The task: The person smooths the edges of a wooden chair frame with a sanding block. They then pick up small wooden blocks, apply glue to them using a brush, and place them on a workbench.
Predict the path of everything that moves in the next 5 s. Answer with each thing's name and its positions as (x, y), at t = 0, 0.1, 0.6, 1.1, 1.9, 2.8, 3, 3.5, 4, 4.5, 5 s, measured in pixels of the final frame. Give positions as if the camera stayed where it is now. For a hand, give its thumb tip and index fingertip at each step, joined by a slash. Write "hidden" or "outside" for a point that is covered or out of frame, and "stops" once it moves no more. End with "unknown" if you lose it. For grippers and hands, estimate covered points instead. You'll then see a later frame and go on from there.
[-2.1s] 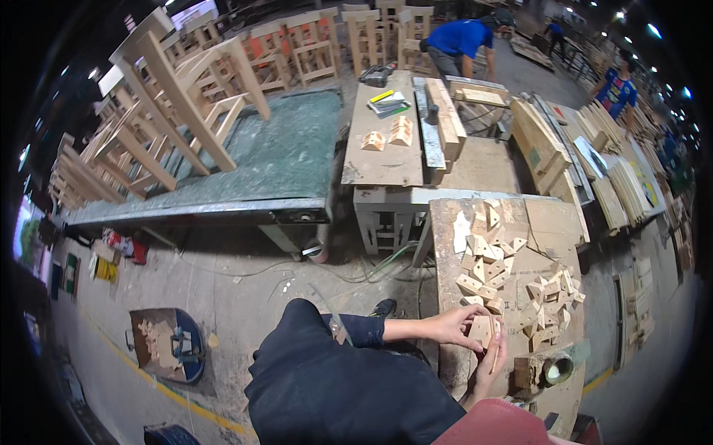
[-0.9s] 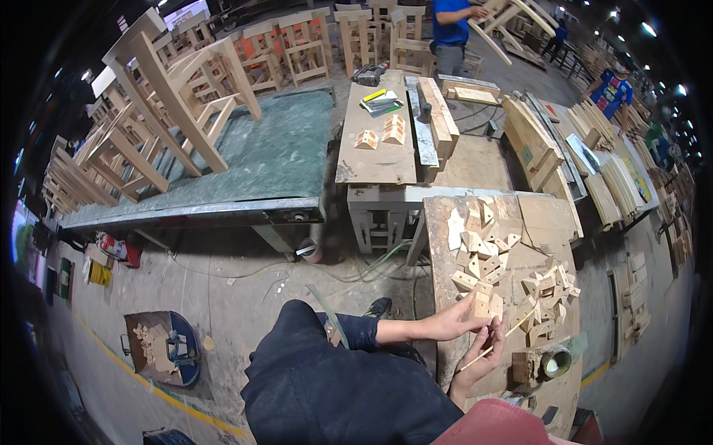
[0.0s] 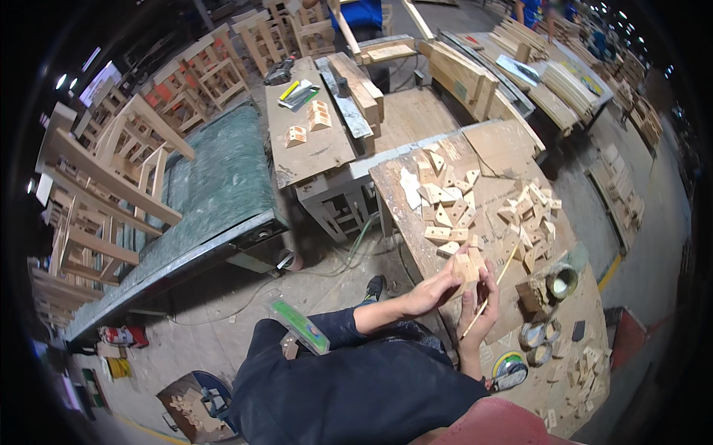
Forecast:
thin wooden glue brush: (489, 293) (490, 292) (500, 291) (506, 294) (493, 284) (536, 309) (529, 309) (519, 291) (521, 295) (518, 283) (514, 280)
pair of wooden corner blocks: (468, 267) (468, 266) (475, 264) (484, 266) (468, 268) (482, 237) (495, 262) (499, 278) (493, 290) (489, 285) (488, 283)
left hand: (459, 278)/(469, 246) (458, 278)/(469, 253) (460, 262)/(481, 247) (479, 267)/(494, 249) (465, 266)/(475, 271) (477, 260)/(468, 192) (486, 284)/(496, 225) (486, 295)/(510, 256) (490, 294)/(511, 265) (479, 293)/(510, 259) (480, 289)/(509, 260)
right hand: (467, 289)/(484, 270) (468, 287)/(484, 269) (467, 285)/(489, 270) (486, 284)/(499, 271) (471, 284)/(482, 263) (532, 301)/(538, 285) (524, 296)/(532, 282) (502, 282)/(508, 289) (502, 286)/(512, 285) (497, 280)/(504, 282) (493, 277)/(500, 281)

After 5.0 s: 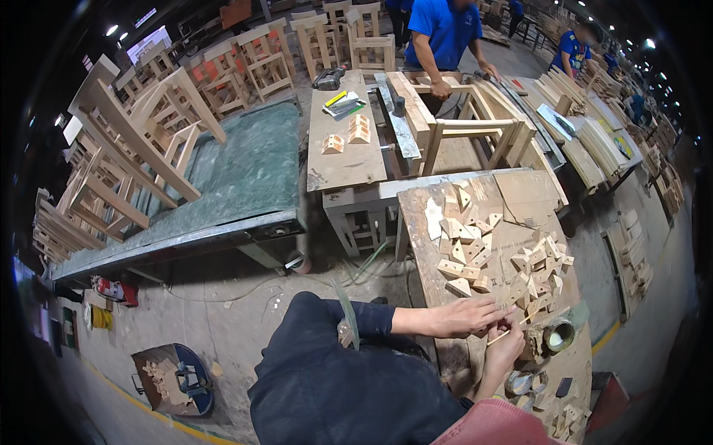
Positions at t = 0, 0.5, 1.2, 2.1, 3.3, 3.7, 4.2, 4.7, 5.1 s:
thin wooden glue brush: (515, 326) (514, 333) (530, 332) (550, 378) (557, 367) (555, 367) (553, 352) (553, 346) (544, 353)
pair of wooden corner blocks: (490, 324) (494, 322) (488, 309) (482, 311) (485, 311) (490, 308) (508, 304) (512, 307) (514, 306)
left hand: (481, 328)/(514, 306) (485, 325)/(516, 311) (479, 324)/(502, 283) (482, 285)/(503, 296) (481, 294)/(492, 303) (486, 291)/(495, 301) (501, 284)/(513, 299) (503, 285)/(521, 302) (504, 284)/(523, 302)
right hand: (495, 319)/(502, 324) (498, 329)/(504, 327) (520, 324)/(523, 322) (555, 375)/(557, 368) (559, 361)/(558, 359) (559, 366)/(555, 364) (560, 359)/(555, 354) (558, 349)/(555, 346) (551, 360)/(550, 356)

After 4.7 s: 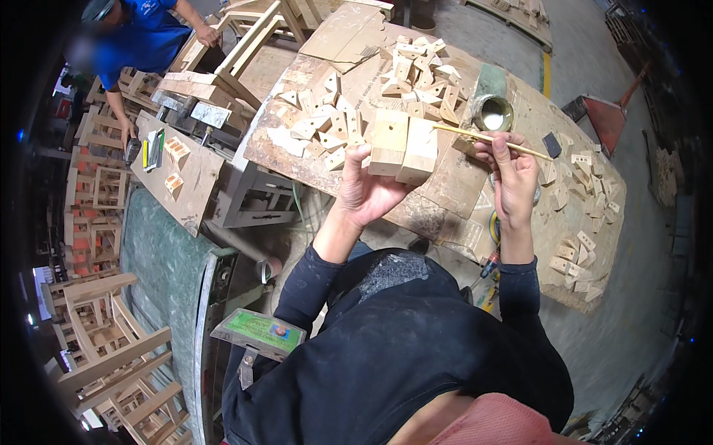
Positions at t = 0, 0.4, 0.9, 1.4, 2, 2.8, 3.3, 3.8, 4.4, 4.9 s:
thin wooden glue brush: (490, 139) (487, 156) (491, 147) (482, 163) (481, 170) (462, 173) (449, 158) (415, 164) (353, 142) (358, 97)
pair of wooden corner blocks: (402, 147) (402, 146) (399, 154) (395, 153) (377, 134) (359, 131) (339, 132) (310, 131) (259, 123) (195, 164)
left hand: (363, 144)/(411, 130) (361, 143)/(411, 130) (353, 143)/(408, 137) (344, 143)/(408, 137) (411, 162)/(352, 108) (390, 160)/(321, 110) (368, 166)/(301, 118) (341, 164)/(274, 121) (291, 142)/(236, 118) (208, 168)/(186, 167)
right hand: (499, 139)/(493, 136) (501, 158)/(497, 153) (498, 146)/(496, 142) (492, 161)/(492, 157) (487, 171)/(494, 170) (471, 179)/(475, 174) (445, 161)/(456, 157) (414, 173)/(427, 167) (359, 155)/(363, 160) (362, 104)/(361, 105)

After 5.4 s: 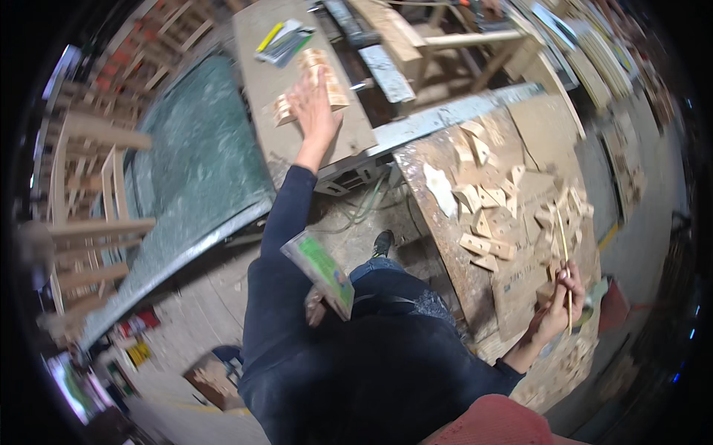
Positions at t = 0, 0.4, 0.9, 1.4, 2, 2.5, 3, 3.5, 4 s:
thin wooden glue brush: (566, 267) (593, 402) (534, 427) (540, 385) (547, 400) (557, 382) (543, 376) stops
triangular wooden block with holes: hidden hidden hidden (572, 354) (574, 366) (575, 365) (555, 348) (552, 355) (554, 358)
triangular wooden block with holes: hidden hidden (538, 403) (538, 403) (558, 390) (563, 374) (553, 360) stops
left hand: (338, 114)/(317, 71) (449, 221)/(458, 218) (511, 329)/(520, 335) (560, 354)/(566, 354) (566, 362)/(577, 356) (564, 364)/(579, 351) (550, 332)/(551, 330) (540, 352)/(554, 331) (540, 356)/(556, 333)
right hand: (561, 278)/(564, 277) (592, 409)/(596, 401) (540, 420)/(542, 416) (530, 382)/(538, 378) (556, 390)/(556, 389) (561, 374)/(562, 363) (552, 363)/(551, 348) (551, 359)/(554, 342) (552, 360)/(553, 341)

